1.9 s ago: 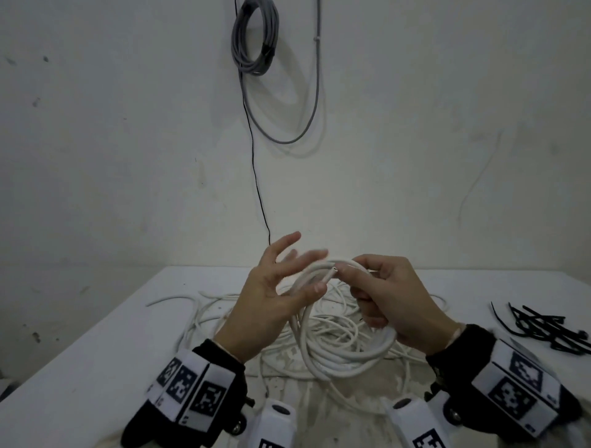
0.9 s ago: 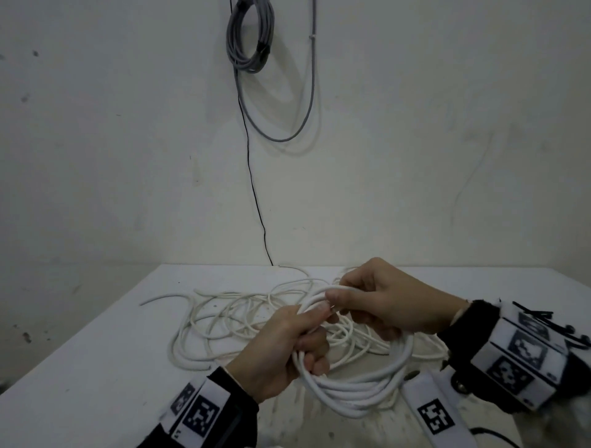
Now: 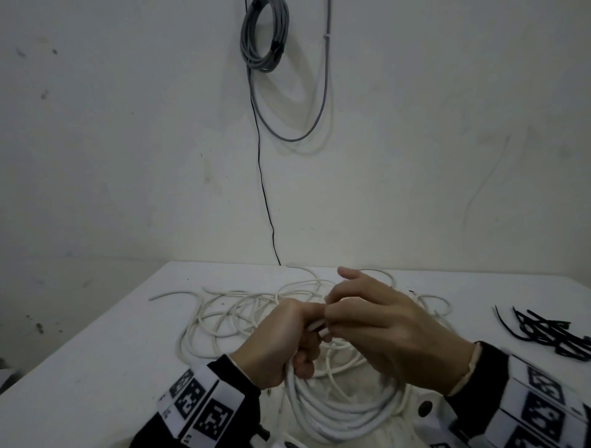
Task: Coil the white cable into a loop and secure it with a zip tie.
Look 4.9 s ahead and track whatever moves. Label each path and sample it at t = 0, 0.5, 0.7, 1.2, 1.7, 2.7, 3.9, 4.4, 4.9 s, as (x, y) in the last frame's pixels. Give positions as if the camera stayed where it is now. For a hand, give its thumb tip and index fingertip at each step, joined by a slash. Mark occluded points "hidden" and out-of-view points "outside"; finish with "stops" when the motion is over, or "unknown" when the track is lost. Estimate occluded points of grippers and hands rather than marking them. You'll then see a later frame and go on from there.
white cable coil: (344, 383) (349, 389) (346, 375) (382, 384) (409, 390) (424, 363) (436, 360) (387, 335) (346, 308)
black zip tie: hidden hidden hidden hidden hidden hidden (521, 326) (426, 249) (357, 302)
left hand: (328, 315)/(321, 335) (343, 309)/(324, 344) (352, 304)/(339, 342) (375, 296)/(358, 328) (410, 356)/(407, 351) (430, 321)/(424, 308) (427, 317)/(436, 304) (394, 305)/(400, 289) (354, 279)/(355, 255)
right hand: (336, 314)/(334, 324) (329, 340)/(338, 320) (335, 332)/(332, 307) (367, 311)/(349, 308) (399, 335)/(401, 340) (432, 321)/(425, 314) (539, 338)/(527, 330) (445, 249)/(444, 244) (356, 262)/(357, 271)

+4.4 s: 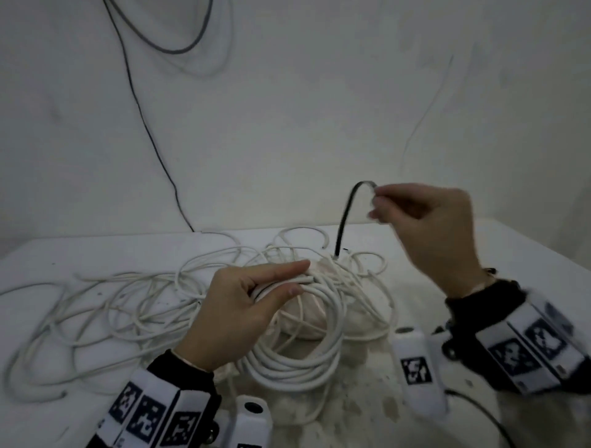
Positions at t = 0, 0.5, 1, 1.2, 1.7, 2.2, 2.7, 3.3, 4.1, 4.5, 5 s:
white cable coil: (292, 333) (233, 299) (237, 294) (233, 291) (236, 291) (233, 283) (229, 282) (238, 290) (259, 326) (255, 326) (253, 325)
black zip tie: (351, 201) (249, 288) (234, 243) (233, 241) (238, 246) (246, 244) (245, 239) (249, 243) (289, 253) (279, 246) (267, 235)
left hand: (304, 286)/(312, 263) (244, 255)/(247, 218) (238, 244)/(239, 219) (231, 236)/(229, 212) (232, 240)/(237, 217) (240, 238)/(237, 206) (237, 236)/(238, 203) (247, 251)/(251, 221) (280, 277)/(290, 243) (279, 277)/(292, 244) (273, 258)/(287, 263)
right hand: (375, 199)/(373, 193) (249, 228)/(250, 242) (259, 243)/(237, 217) (231, 253)/(219, 247) (236, 247)/(230, 261) (256, 235)/(257, 261) (254, 229)/(254, 254) (237, 228)/(234, 244) (293, 204)/(287, 212) (278, 227)/(275, 230) (257, 223)/(266, 233)

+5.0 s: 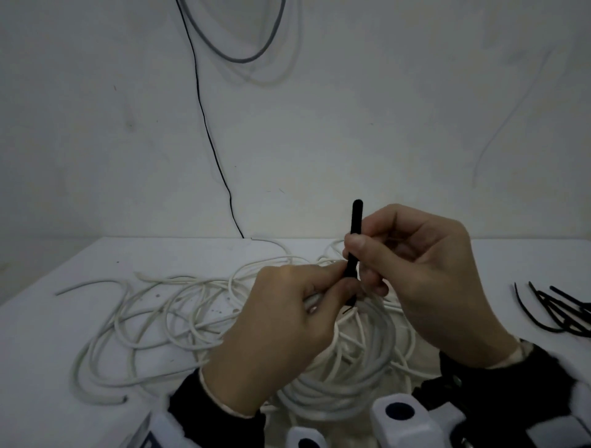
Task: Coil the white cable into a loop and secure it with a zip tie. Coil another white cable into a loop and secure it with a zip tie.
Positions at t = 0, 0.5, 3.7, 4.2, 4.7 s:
white cable coil: (334, 356) (331, 354) hidden (566, 278) (566, 278)
black zip tie: (354, 251) (355, 252) hidden (583, 267) (583, 267)

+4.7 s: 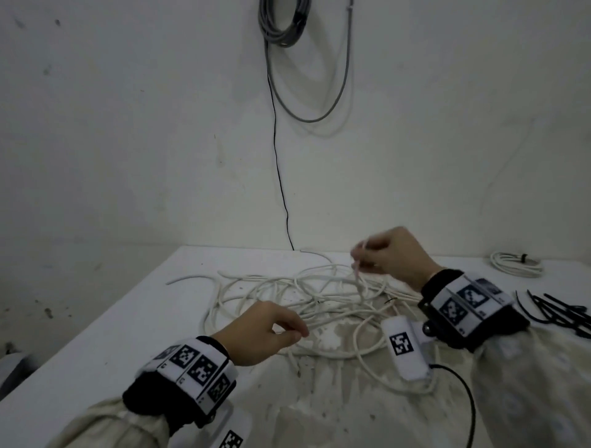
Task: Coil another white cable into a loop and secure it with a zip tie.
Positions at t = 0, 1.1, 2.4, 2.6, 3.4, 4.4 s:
long white cable: (365, 309) (322, 263) (310, 212) (296, 224) (367, 310) (329, 259)
left hand: (300, 330)/(310, 335) (327, 243)/(348, 254) (207, 172)/(214, 169) (201, 177)/(207, 162) (358, 287)/(378, 319) (307, 229)/(324, 225)
right hand: (352, 255)/(353, 259) (325, 248)/(322, 239) (346, 269)/(331, 276) (354, 284)/(358, 297) (382, 278)/(362, 282) (365, 277)/(363, 291)

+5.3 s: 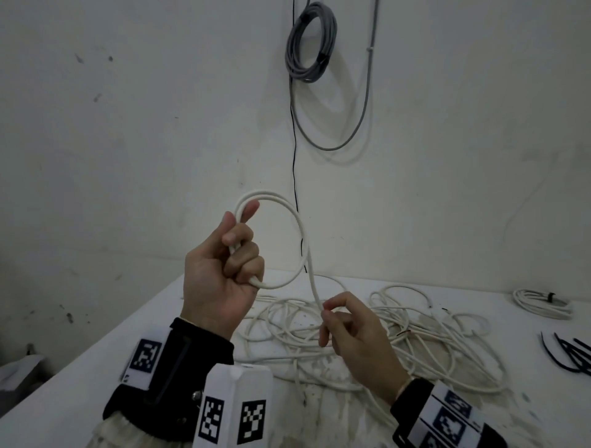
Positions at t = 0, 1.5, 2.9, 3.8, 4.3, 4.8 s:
long white cable: (272, 240) (341, 290) (361, 321) (293, 255) (283, 231) (320, 253)
left hand: (233, 217)/(256, 205) (342, 281)/(347, 304) (330, 266)/(366, 294) (261, 219)/(284, 221) (246, 203)/(275, 205) (347, 260)/(354, 250)
right hand: (323, 312)/(324, 317) (362, 261)/(343, 251) (380, 266)/(383, 305) (362, 309)/(350, 318) (347, 334)/(335, 340) (329, 340)/(312, 332)

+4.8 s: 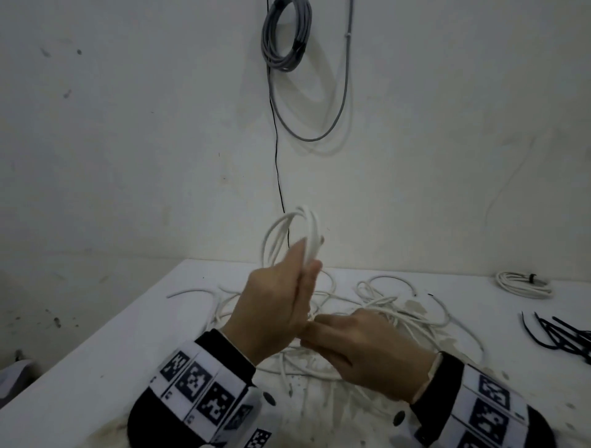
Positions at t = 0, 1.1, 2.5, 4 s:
long white cable: (292, 245) (283, 259) (304, 289) (275, 227)
left hand: (315, 250)/(327, 241) (257, 217)/(255, 252) (289, 228)/(282, 265) (241, 183)/(239, 214)
right hand: (303, 331)/(288, 324) (335, 254)/(347, 224) (297, 237)/(296, 255) (354, 241)/(373, 273)

